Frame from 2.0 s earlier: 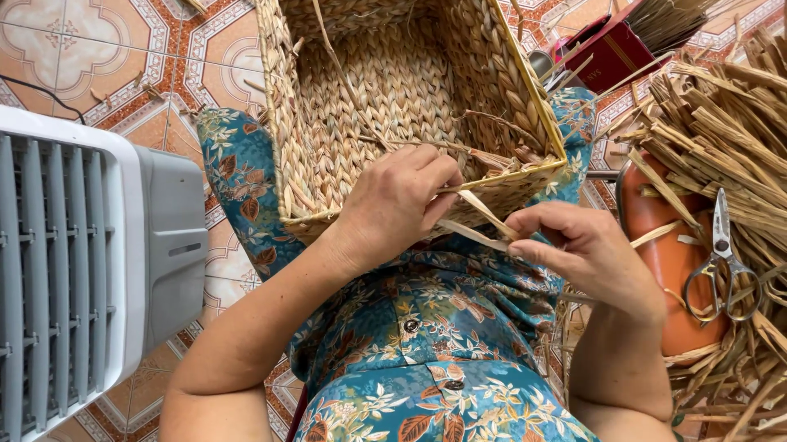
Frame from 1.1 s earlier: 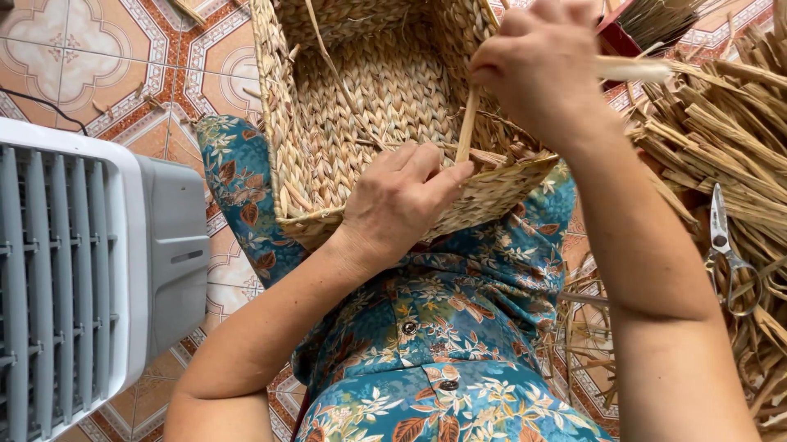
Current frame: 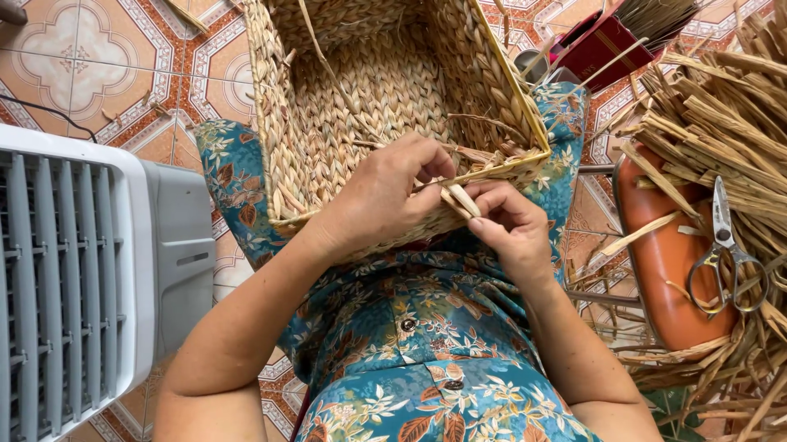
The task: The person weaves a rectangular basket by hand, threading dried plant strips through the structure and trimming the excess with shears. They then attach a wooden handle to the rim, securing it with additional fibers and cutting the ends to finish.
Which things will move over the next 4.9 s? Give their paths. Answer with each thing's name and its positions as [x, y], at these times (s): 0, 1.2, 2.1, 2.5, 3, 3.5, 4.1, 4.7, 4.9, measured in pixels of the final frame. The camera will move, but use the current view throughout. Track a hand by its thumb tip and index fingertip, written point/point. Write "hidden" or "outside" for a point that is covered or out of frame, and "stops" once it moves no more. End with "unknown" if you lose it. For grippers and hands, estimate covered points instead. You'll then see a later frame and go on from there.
rectangular woven basket: [379, 98] [375, 93] [378, 92] [373, 95] [403, 94] [432, 98] [400, 91] stops
flat dried plant strip: [461, 200] [427, 111] [457, 205] [480, 208] [606, 234] [634, 244] [545, 212] [530, 206] [527, 206]
metal shears: [723, 246] [723, 246] [723, 246] [723, 246] [723, 246] [723, 246] [704, 242] [542, 254] [537, 250]
left hand: [439, 186]/[444, 169] [446, 174]/[446, 164] [446, 174]/[457, 162] [442, 167]/[455, 157] [528, 219]/[543, 197] [611, 262]/[615, 246] [539, 233]/[546, 217] [528, 217]/[518, 217] [527, 218]/[515, 216]
right hand: [471, 220]/[475, 212] [523, 152]/[489, 141] [473, 230]/[475, 224] [513, 255]/[507, 236] [652, 262]/[666, 260] outside [695, 267]/[722, 252] [512, 284]/[545, 219] [506, 286]/[535, 216]

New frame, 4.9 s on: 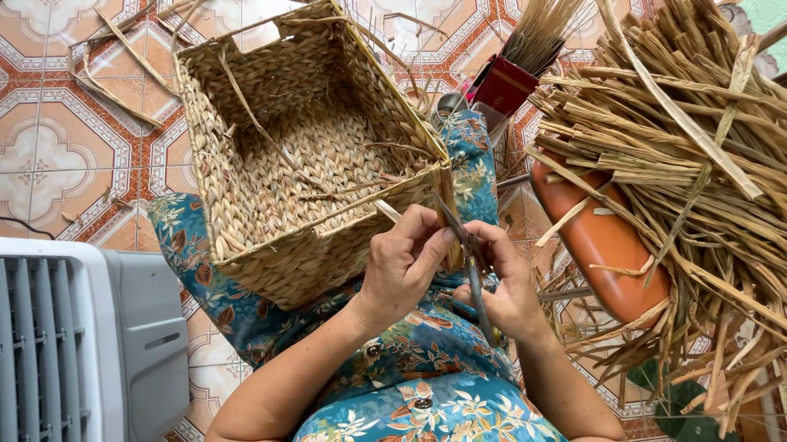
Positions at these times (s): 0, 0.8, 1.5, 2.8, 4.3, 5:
rectangular woven basket: [310, 145] [310, 145] [310, 145] [310, 145] [291, 140] [295, 141]
flat dried plant strip: [449, 221] [454, 224] [432, 246] [445, 268] [386, 126] [389, 132]
metal shears: [472, 258] [478, 250] [616, 241] [612, 224] [609, 192] [609, 192]
left hand: [450, 231]/[442, 232] [454, 237]/[453, 234] [424, 250]/[425, 246] [444, 271]/[444, 264] [380, 194]/[371, 186] [391, 203]/[373, 183]
right hand: [453, 296]/[467, 228] [470, 289]/[468, 234] [628, 299]/[590, 223] [607, 250]/[587, 203] [394, 66]/[381, 53] [377, 104]/[374, 110]

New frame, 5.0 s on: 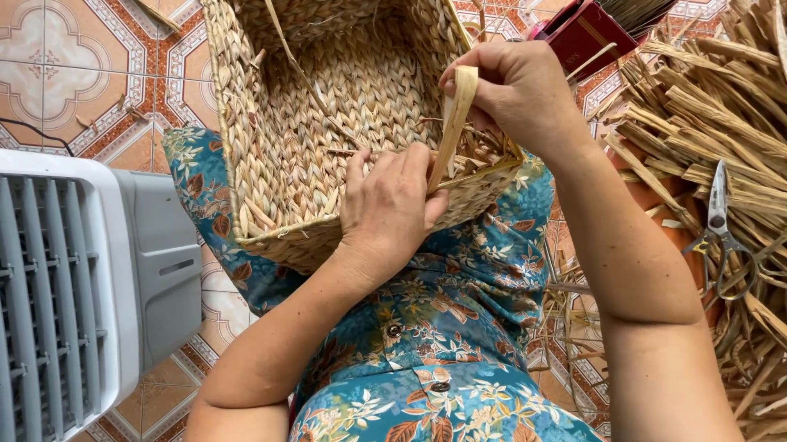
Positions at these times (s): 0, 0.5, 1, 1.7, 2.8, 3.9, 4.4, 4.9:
flat dried plant strip: [457, 110] [442, 111] [446, 114] [438, 124] [481, 128] [448, 125] [443, 138] [526, 226]
left hand: [443, 193]/[428, 168] [434, 197]/[423, 162] [440, 192]/[426, 167] [432, 171]/[421, 178] [449, 204]/[438, 187] [442, 193]/[427, 169] [448, 172]/[431, 175] [445, 173]/[423, 177]
right hand: [451, 74]/[446, 80] [432, 97]/[429, 106] [438, 101]/[433, 106] [441, 204]/[442, 192] [490, 115]/[491, 108] [430, 104]/[428, 116] [484, 164]/[476, 140] [551, 236]/[554, 214]

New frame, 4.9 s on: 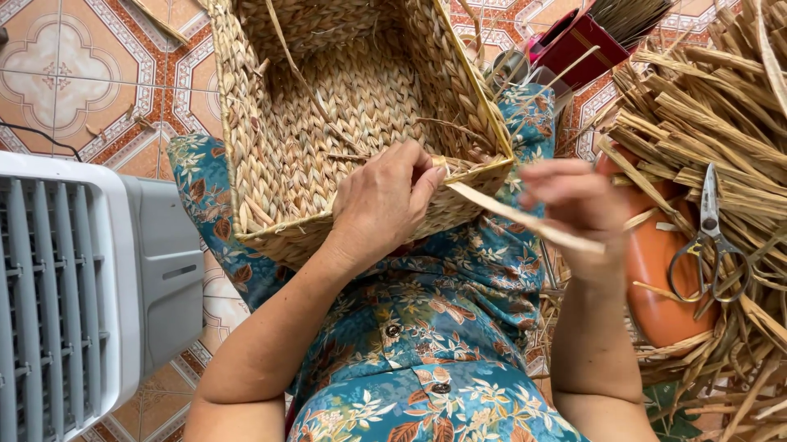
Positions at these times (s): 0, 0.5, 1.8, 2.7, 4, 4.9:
flat dried plant strip: [523, 219] [582, 206] [458, 123] [447, 142] [519, 234] [459, 126]
left hand: [443, 168]/[422, 173] [451, 191]/[447, 173] [453, 191]/[437, 171] [450, 167]/[434, 175] [450, 180]/[450, 170] [455, 191]/[442, 172]
right hand: [547, 228]/[550, 206] [539, 200]/[532, 191] [458, 98]/[448, 97] [471, 191]/[470, 169] [487, 194]/[489, 186] [461, 100]/[451, 98]

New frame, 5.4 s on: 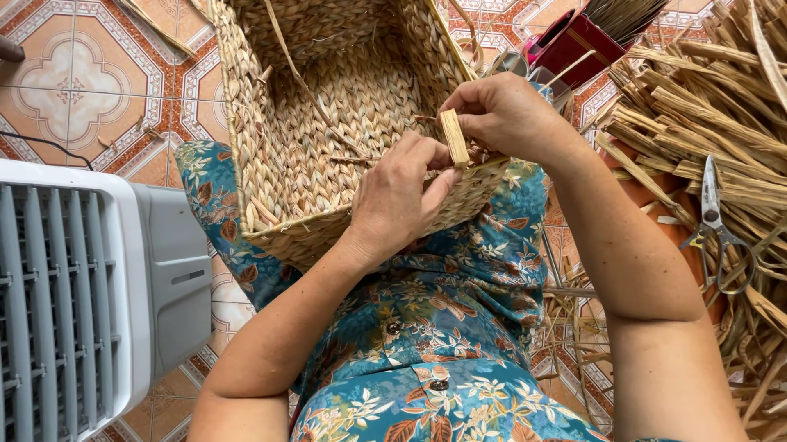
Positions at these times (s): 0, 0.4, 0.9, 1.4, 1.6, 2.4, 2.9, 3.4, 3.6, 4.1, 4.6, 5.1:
flat dried plant strip: [454, 136] [443, 143] [444, 149] [512, 204] [508, 212] [465, 122] [471, 123] [461, 139] [456, 146] [463, 149] [505, 198] [495, 217]
left hand: [456, 177]/[443, 162] [450, 167]/[433, 179] [449, 167]/[436, 174] [451, 168]/[438, 158] [448, 173]/[440, 164] [453, 173]/[445, 172] [460, 177]/[452, 167] [466, 189]/[449, 163] [466, 188]/[447, 160] [453, 162]/[446, 171] [456, 163]/[441, 173] [473, 159]/[459, 161]
right hand: [449, 123]/[445, 119] [474, 168]/[472, 144] [461, 184]/[457, 181] [534, 218]/[546, 188] [491, 209]/[488, 191] [456, 137]/[468, 109] [475, 86]/[466, 79] [467, 130]/[462, 120] [465, 140]/[459, 128] [496, 173]/[491, 148] [531, 215]/[541, 211] [533, 234]/[546, 230]

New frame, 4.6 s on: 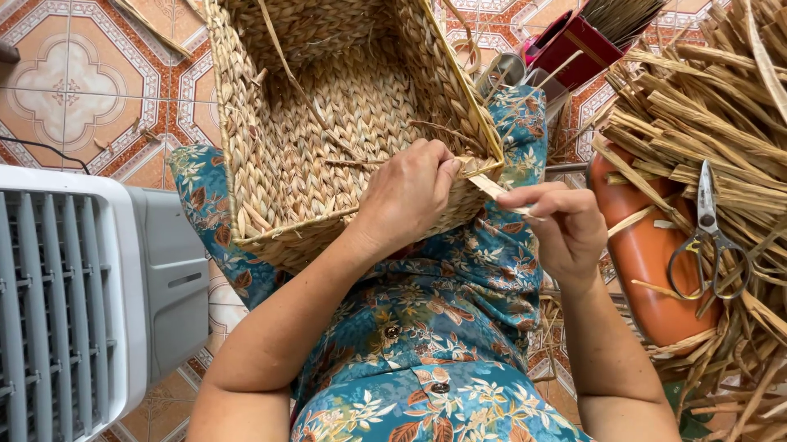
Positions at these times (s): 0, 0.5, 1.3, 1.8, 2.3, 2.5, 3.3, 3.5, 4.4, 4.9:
flat dried plant strip: [504, 196] [494, 215] [475, 124] [466, 146] [469, 155] [469, 158] [515, 195] [512, 156] [479, 140] [476, 152]
left hand: [455, 161]/[440, 171] [472, 158]/[458, 160] [467, 166]/[455, 162] [465, 189]/[450, 158] [472, 171]/[457, 167] [470, 162]/[456, 167] [468, 178]/[474, 161] [472, 178]/[475, 163] [486, 173]/[465, 167] [482, 184]/[459, 160]
right hand: [530, 214]/[539, 210] [532, 232]/[545, 228] [474, 111]/[463, 106] [470, 130]/[462, 122] [479, 158]/[464, 151] [488, 178]/[489, 155] [556, 203]/[569, 198] [527, 154]/[538, 152] [483, 128]/[478, 113] [489, 151]/[483, 132]

